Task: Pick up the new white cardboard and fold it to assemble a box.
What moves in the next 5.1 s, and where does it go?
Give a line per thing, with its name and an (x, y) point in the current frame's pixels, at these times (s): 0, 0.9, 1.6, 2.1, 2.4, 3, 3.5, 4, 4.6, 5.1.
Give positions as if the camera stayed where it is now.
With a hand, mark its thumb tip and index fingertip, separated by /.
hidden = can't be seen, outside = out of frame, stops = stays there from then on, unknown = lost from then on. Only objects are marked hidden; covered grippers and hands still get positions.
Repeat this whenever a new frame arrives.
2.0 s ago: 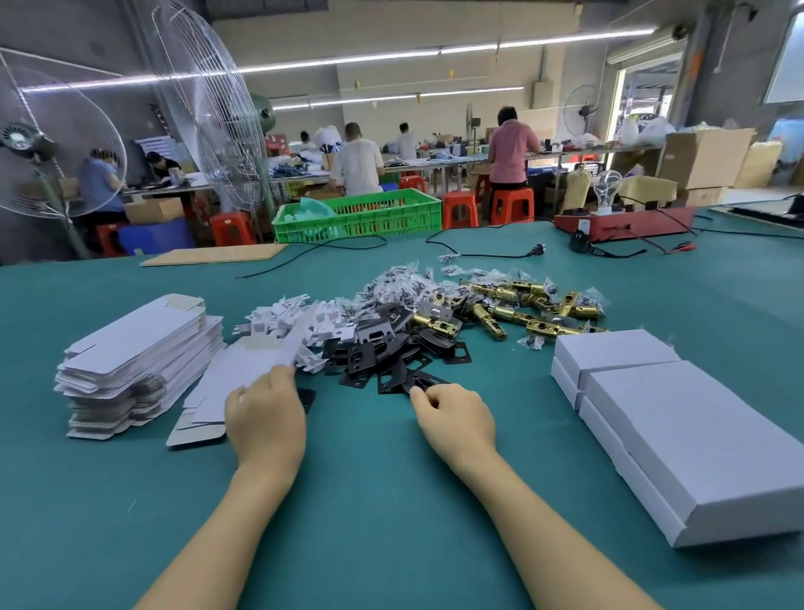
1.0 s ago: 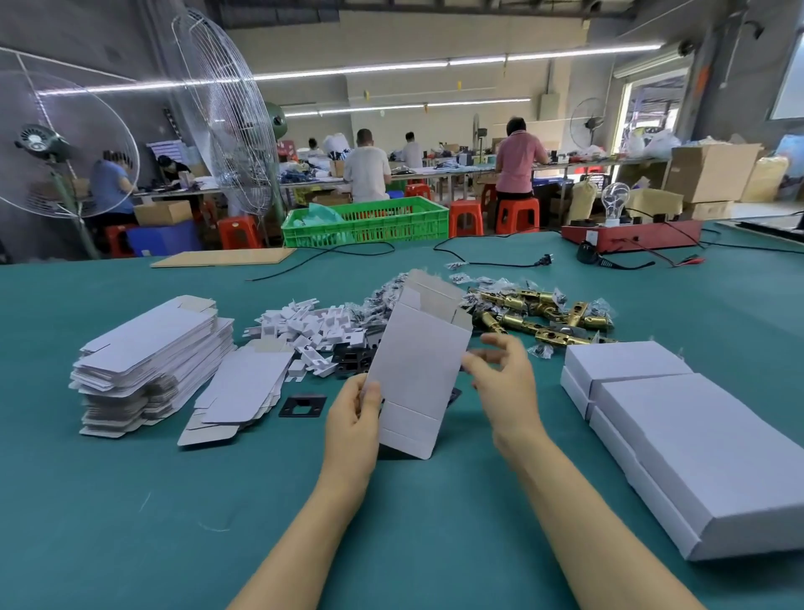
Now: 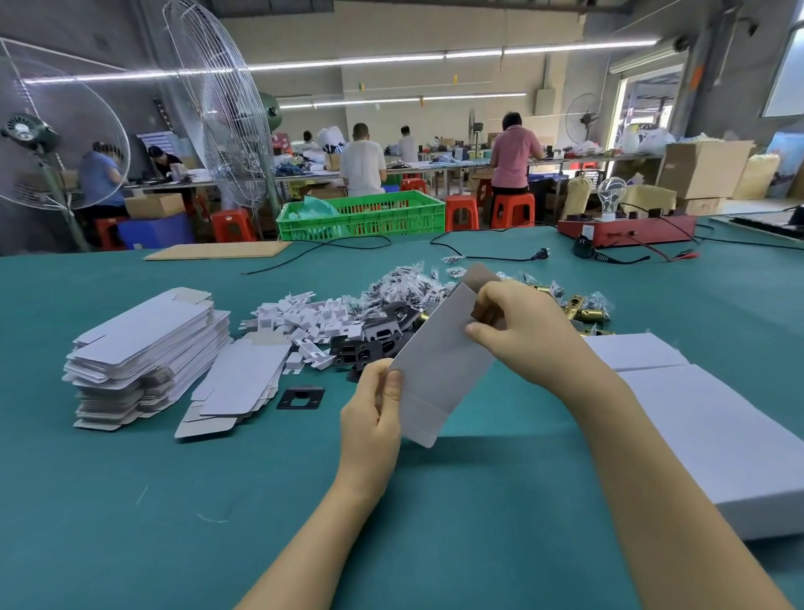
white cardboard box: (440, 358) (428, 352) (385, 354) (409, 357) (431, 361) (427, 346) (416, 360) (414, 363) (427, 369) (425, 373)
left hand: (394, 371)/(409, 373) (448, 411)/(377, 349) (431, 373)/(364, 359) (449, 402)/(406, 361) (409, 367)/(421, 365) (407, 371)/(412, 344) (385, 354)/(394, 327) (367, 318)/(422, 311) (397, 321)/(419, 304) (391, 324)/(407, 298)
right hand: (466, 320)/(476, 318) (431, 338)/(453, 336) (418, 289)/(451, 269) (407, 314)/(432, 342) (439, 300)/(455, 335) (477, 303)/(451, 342) (451, 301)/(411, 316) (446, 303)/(411, 305) (455, 305)/(413, 307) (439, 301)/(427, 295)

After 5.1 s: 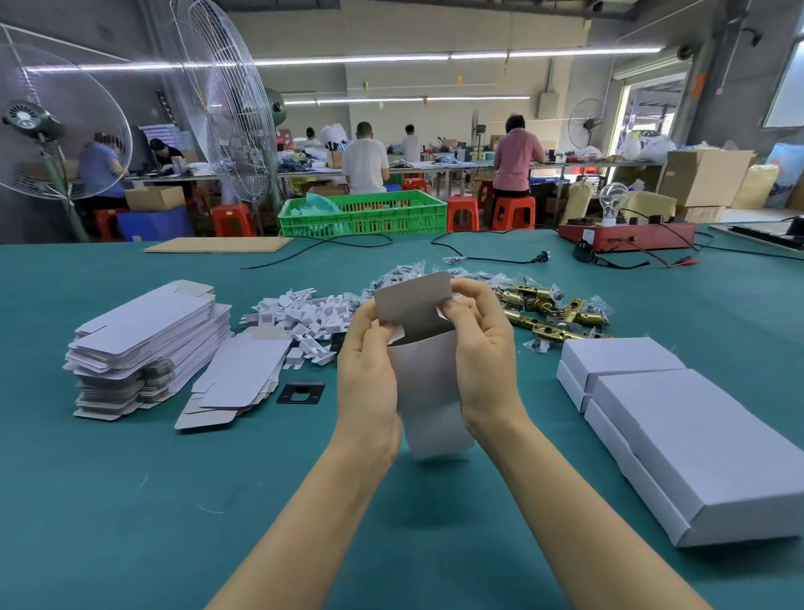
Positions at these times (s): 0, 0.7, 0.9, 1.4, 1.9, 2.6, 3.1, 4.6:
white cardboard box: (426, 371) (430, 378) (426, 368) (428, 384) (427, 388) (419, 386) (420, 390) (425, 398)
left hand: (393, 322)/(411, 297) (389, 326)/(404, 308) (386, 321)/(405, 311) (397, 322)/(410, 313) (410, 309)/(399, 298) (386, 308)/(393, 295) (389, 308)/(399, 302) (407, 328)/(415, 321)
right hand: (441, 300)/(430, 294) (448, 310)/(431, 305) (451, 315)/(437, 327) (441, 312)/(427, 309) (428, 300)/(420, 306) (421, 296)/(414, 295) (427, 298)/(422, 301) (440, 324)/(415, 312)

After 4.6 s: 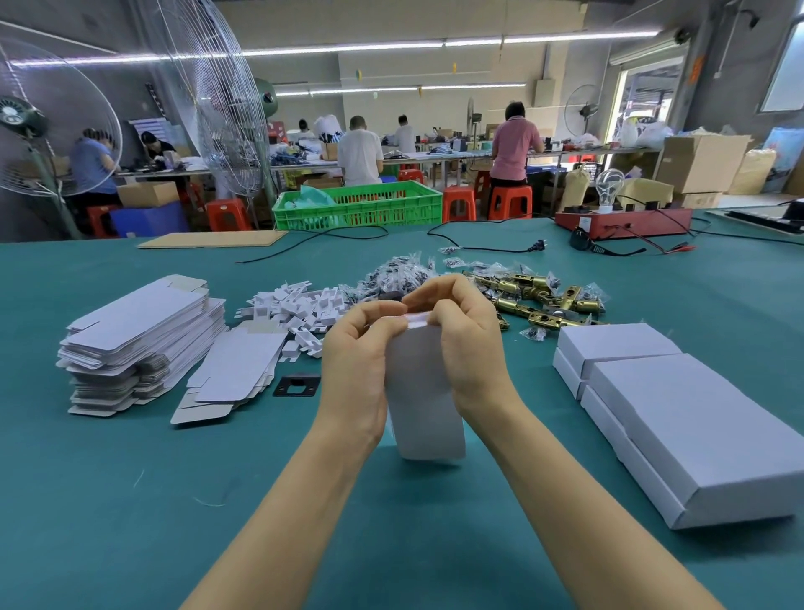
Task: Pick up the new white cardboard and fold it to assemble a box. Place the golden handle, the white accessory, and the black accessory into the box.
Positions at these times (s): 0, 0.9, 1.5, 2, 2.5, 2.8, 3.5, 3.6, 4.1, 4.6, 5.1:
white cardboard box: (421, 387) (450, 323) (409, 351) (396, 370) (396, 364) (396, 363) (394, 362) (394, 362) (401, 363) (422, 369) (419, 370)
golden latch handle: hidden hidden (488, 311) (488, 311) (488, 311) (488, 311) (486, 311) (483, 316) (469, 330) (442, 301) (420, 324)
left hand: (402, 318)/(409, 310) (412, 296)/(410, 308) (419, 379)/(402, 346) (424, 395)/(409, 374) (417, 380)/(402, 366) (418, 380)/(404, 366) (418, 378)/(403, 365) (417, 378)/(402, 364) (425, 384)/(408, 363) (436, 397)/(425, 370) (439, 393)/(426, 371)
right hand: (434, 313)/(410, 301) (512, 245)/(488, 283) (417, 339)/(417, 340) (414, 366)/(408, 349) (486, 328)/(492, 327) (484, 320)/(503, 329) (497, 315)/(514, 321) (500, 313)/(507, 320) (476, 285)/(496, 301) (451, 235)/(467, 249) (410, 271)/(434, 274)

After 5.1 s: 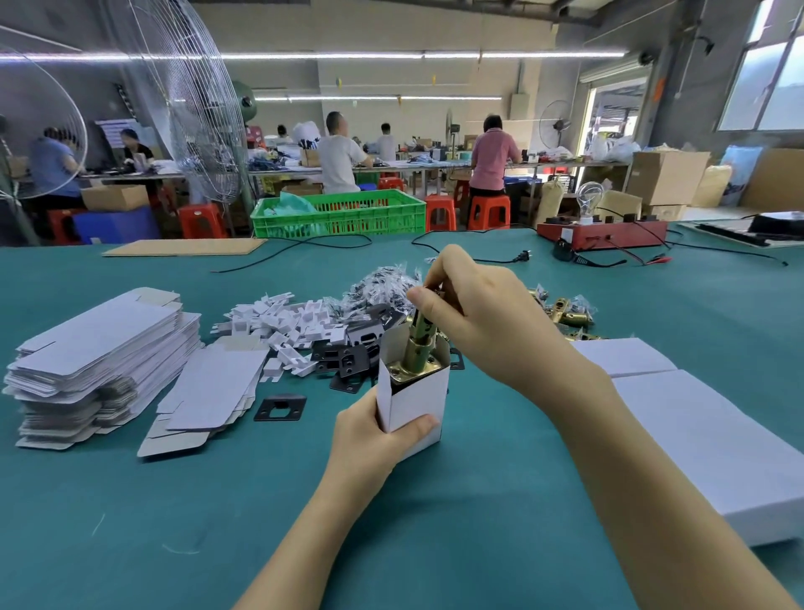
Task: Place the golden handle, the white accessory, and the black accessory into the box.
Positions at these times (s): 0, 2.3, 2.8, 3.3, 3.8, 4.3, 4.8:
white plastic accessory: hidden hidden hidden (326, 300) (469, 306) (448, 332) (428, 329)
right hand: (408, 289)/(432, 293) (320, 389)/(312, 359) unknown

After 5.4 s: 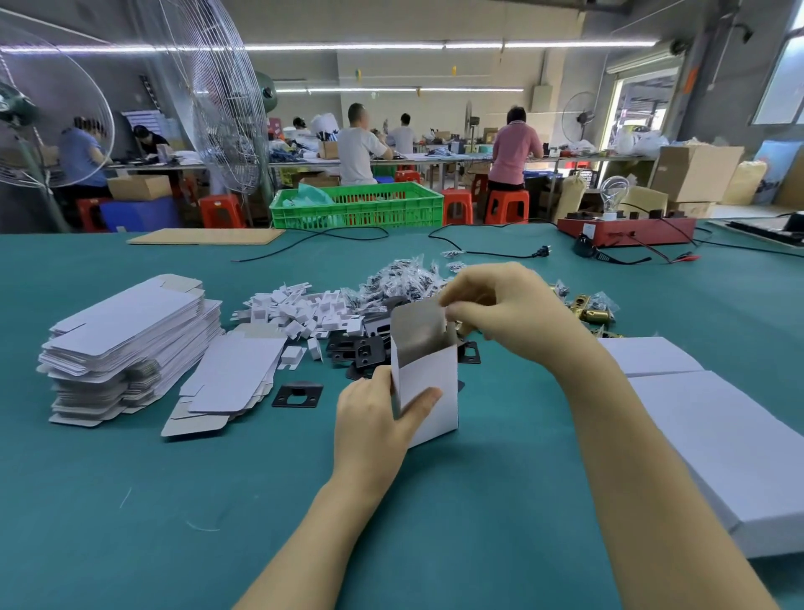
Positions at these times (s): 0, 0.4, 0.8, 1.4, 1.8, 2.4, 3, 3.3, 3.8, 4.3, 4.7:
white cardboard box: (425, 374) (396, 365) (401, 364) (414, 366) (421, 372) (421, 374) (421, 381) (418, 373) (408, 365) (385, 359) (380, 356)
black strike plate: hidden (442, 380) (445, 377) (502, 341) (492, 306) (452, 291) (410, 328) (410, 344) hidden hidden hidden
left hand: (436, 384)/(402, 391) (407, 374)/(388, 375) (410, 370)/(389, 376) (423, 376)/(400, 391) (431, 382)/(408, 381) (433, 381)/(408, 383) (434, 376)/(419, 366) (432, 379)/(416, 361) (421, 382)/(413, 365) (401, 369)/(389, 355) (398, 367)/(386, 356)
right hand: (454, 307)/(440, 307) (439, 397)/(436, 366) (436, 378)/(430, 371) (515, 329)/(509, 333) (505, 283)/(498, 293) (466, 276)/(468, 273) (431, 309)/(431, 313) (424, 327)/(425, 331) (499, 285)/(487, 283) (478, 303)/(480, 294) (475, 308)/(476, 288)

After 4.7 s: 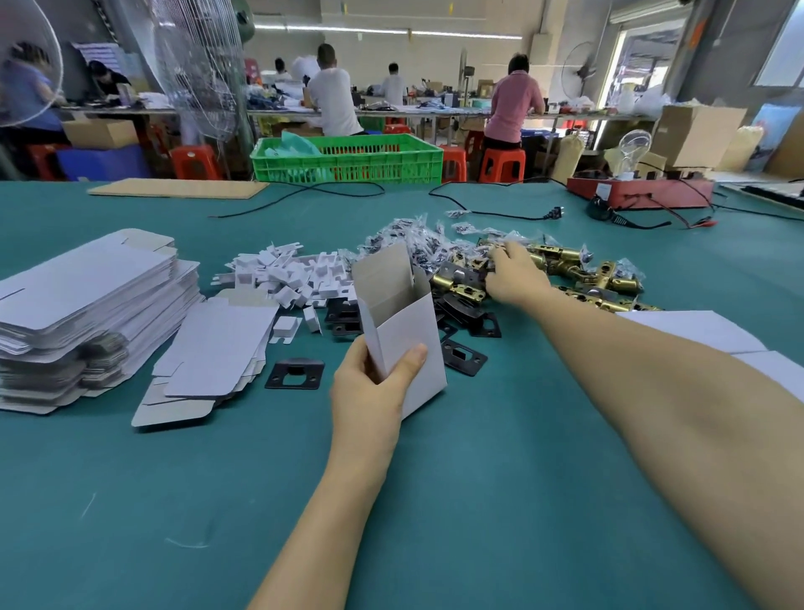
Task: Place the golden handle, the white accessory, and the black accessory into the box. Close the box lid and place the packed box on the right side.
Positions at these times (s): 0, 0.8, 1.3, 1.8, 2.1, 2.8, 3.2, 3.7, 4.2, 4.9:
white cardboard box: (401, 331) (406, 334) (455, 358) (458, 371) (458, 367) (450, 357) (470, 368) (479, 381) (488, 387) (495, 405)
small clear bag of screws: hidden (496, 253) (515, 248) (453, 333) (456, 327) (442, 325) (460, 325) hidden hidden hidden
left hand: (422, 345)/(409, 332) (424, 347)/(413, 333) (474, 381)/(461, 343) (475, 378)/(465, 341) (475, 375)/(467, 339) (470, 371)/(465, 339) (489, 373)/(476, 339) (465, 337)/(499, 331) (458, 335)/(482, 314) (454, 332)/(482, 334)
right hand: (494, 274)/(493, 251) (497, 258)/(499, 243) (540, 240)/(546, 209) (476, 305)/(455, 300) (482, 287)/(451, 287) (492, 256)/(472, 252) (515, 322)/(463, 330) (518, 324)/(448, 340) (503, 328)/(469, 330) (525, 316)/(498, 336)

